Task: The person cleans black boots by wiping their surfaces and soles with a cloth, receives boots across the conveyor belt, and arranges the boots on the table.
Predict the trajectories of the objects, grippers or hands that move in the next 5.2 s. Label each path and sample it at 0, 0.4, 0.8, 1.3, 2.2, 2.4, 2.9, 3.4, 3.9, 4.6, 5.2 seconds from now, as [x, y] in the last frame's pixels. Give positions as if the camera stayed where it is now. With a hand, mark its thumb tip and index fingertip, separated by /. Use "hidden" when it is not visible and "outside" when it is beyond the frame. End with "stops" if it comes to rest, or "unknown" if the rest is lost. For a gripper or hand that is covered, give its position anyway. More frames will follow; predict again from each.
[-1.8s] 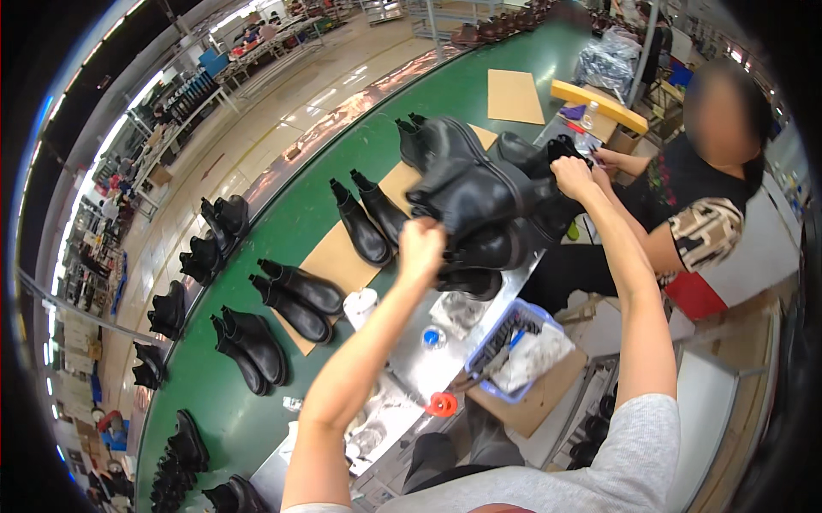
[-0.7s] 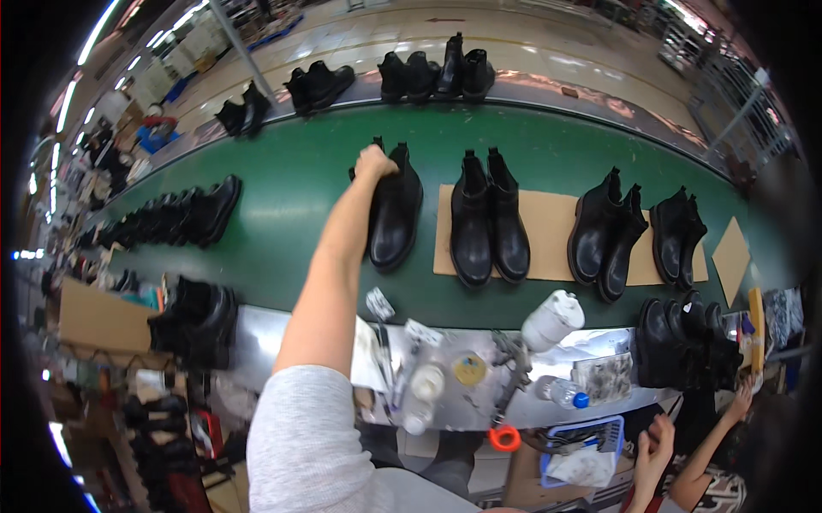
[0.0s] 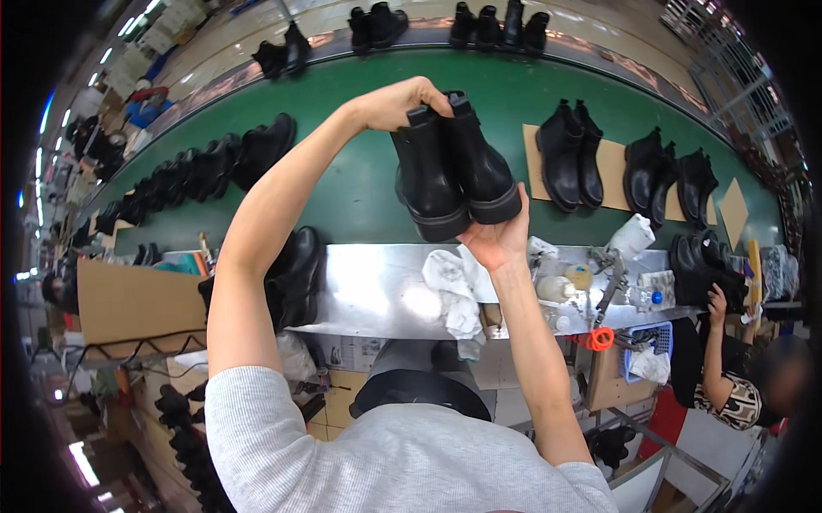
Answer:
black leather ankle boot: [428, 177] [349, 212] [321, 197] [324, 202] [343, 277] [342, 258] [325, 218] [354, 299] [342, 291] [313, 322] [309, 313]
black leather ankle boot: [482, 164] [409, 195] [390, 185] [393, 189] [404, 271] stops
white wiping cloth: [448, 285] [448, 285] [448, 285] [448, 285] [448, 285] [453, 272] [464, 309] [537, 382] [492, 384] [277, 367] [262, 353]
clear plastic bottle: [563, 318] [563, 318] [563, 318] [563, 318] [563, 318] [563, 318] [563, 318] [551, 316] [558, 326] [491, 319] [491, 319]
left hand: [435, 136]/[450, 129] [377, 168]/[393, 151] [368, 163]/[387, 157] [367, 165]/[384, 160] [329, 284]/[354, 288] [320, 269]/[353, 275] [285, 219]/[313, 231] [319, 304]/[346, 308] [298, 284]/[326, 291] [313, 287]/[320, 295] [330, 287]/[330, 299]
right hand: [521, 186]/[472, 170] [449, 219]/[406, 210] [435, 215]/[396, 211] [435, 220]/[394, 220] [473, 302]/[488, 288] [477, 284]/[479, 274] [488, 328]/[484, 319] [560, 325]/[570, 314] [528, 362]/[537, 339] [334, 347]/[336, 331] [336, 345]/[342, 330]

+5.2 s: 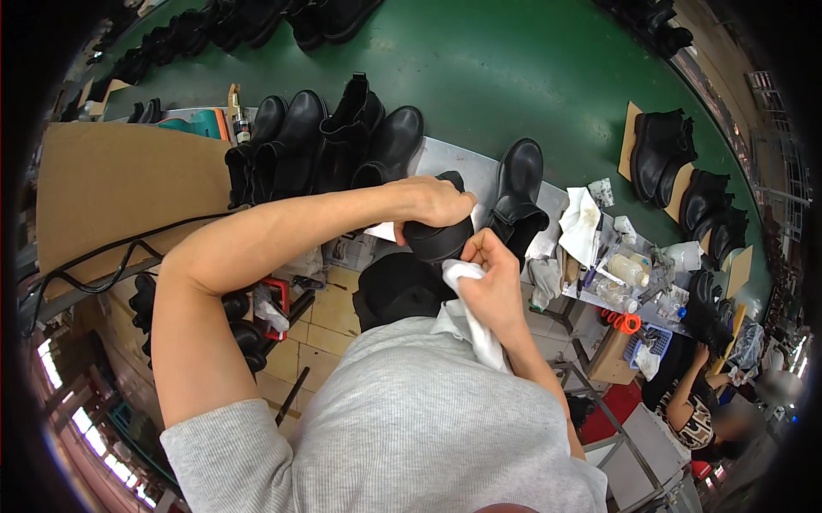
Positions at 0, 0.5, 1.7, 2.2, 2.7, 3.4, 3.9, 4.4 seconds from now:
black leather ankle boot: [439, 228] [452, 229] [462, 265] [471, 268] [482, 273] [476, 259] [478, 257] [480, 253]
white wiping cloth: [470, 314] [477, 313] [589, 319] [571, 339] [540, 348] [521, 334] stops
left hand: [469, 201]/[440, 209] [485, 202]/[450, 215] [434, 240]/[439, 247] [454, 249]/[440, 234] [485, 292]/[494, 268] [511, 254]/[503, 251] [511, 261]/[503, 258] [516, 264]/[506, 259]
right hand: [456, 274]/[470, 259] [468, 273]/[481, 260] [629, 315]/[631, 312] [597, 319]/[615, 303] [523, 322]/[524, 299] [504, 297]/[513, 284] [500, 303]/[510, 298] [504, 304]/[512, 302]

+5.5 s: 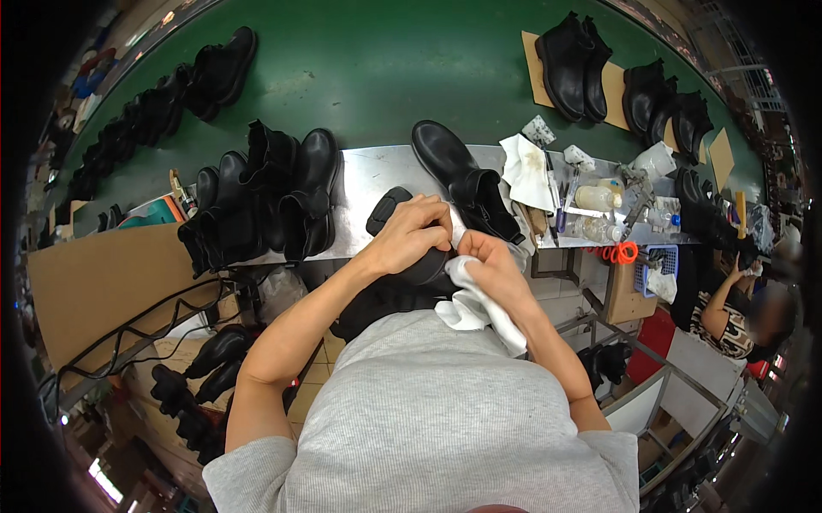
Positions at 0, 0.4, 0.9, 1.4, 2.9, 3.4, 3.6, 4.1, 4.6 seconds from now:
white wiping cloth: [478, 305] [477, 310] [474, 315] [475, 316] [477, 321] stops
left hand: [440, 245]/[440, 239] [430, 256]/[430, 246] [424, 263]/[424, 251] [423, 263]/[423, 250] [416, 273]/[433, 195] stops
right hand: [457, 270]/[463, 266] [452, 277]/[455, 273] [444, 281]/[449, 276] [441, 280]/[446, 277] [442, 277]/[445, 273] [439, 288]/[444, 285] [440, 279]/[447, 276] [442, 279]/[447, 275] [437, 284]/[442, 282]

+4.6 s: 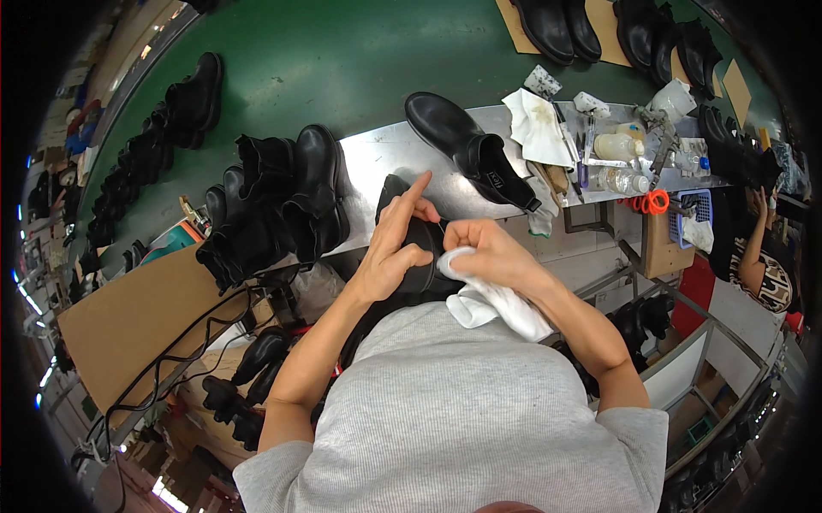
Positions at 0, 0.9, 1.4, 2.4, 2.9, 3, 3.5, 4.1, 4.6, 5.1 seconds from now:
black leather ankle boot: [415, 241] [453, 246] [454, 255] [416, 233] stops
white wiping cloth: [493, 301] [592, 229] [586, 235] [493, 294] [492, 296] [493, 300] stops
left hand: [424, 264]/[431, 178] [419, 260]/[434, 159] [423, 268]/[436, 172] [437, 256]/[445, 162] [436, 258]/[444, 166] [435, 260]/[445, 168] [435, 262]/[445, 169] stops
right hand: [450, 266]/[455, 263] [636, 185]/[634, 173] [627, 201]/[629, 187] [460, 261]/[467, 251] [459, 264]/[464, 255] [460, 264]/[465, 253] [459, 267]/[463, 256] [457, 270]/[462, 262] [452, 269]/[459, 262] [451, 266]/[457, 263]

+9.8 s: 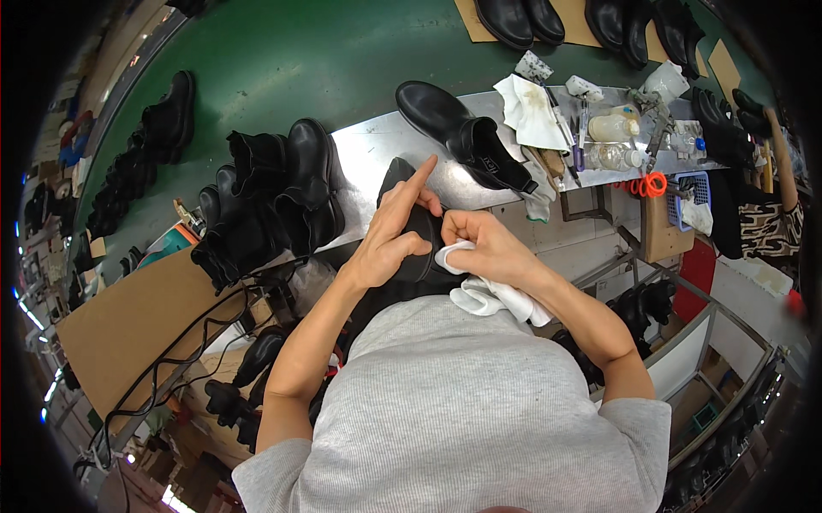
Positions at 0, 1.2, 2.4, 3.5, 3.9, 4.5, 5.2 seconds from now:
black leather ankle boot: [414, 233] [444, 245] [411, 221] stops
white wiping cloth: [495, 294] [581, 232] [493, 289] [494, 285] [494, 291] stops
clear plastic bottle: [614, 156] [618, 182] [602, 169] stops
right hand: [446, 253]/[457, 251] [609, 206]/[618, 188] [457, 253]/[458, 244] [453, 243]/[457, 236] [451, 252]/[458, 245] stops

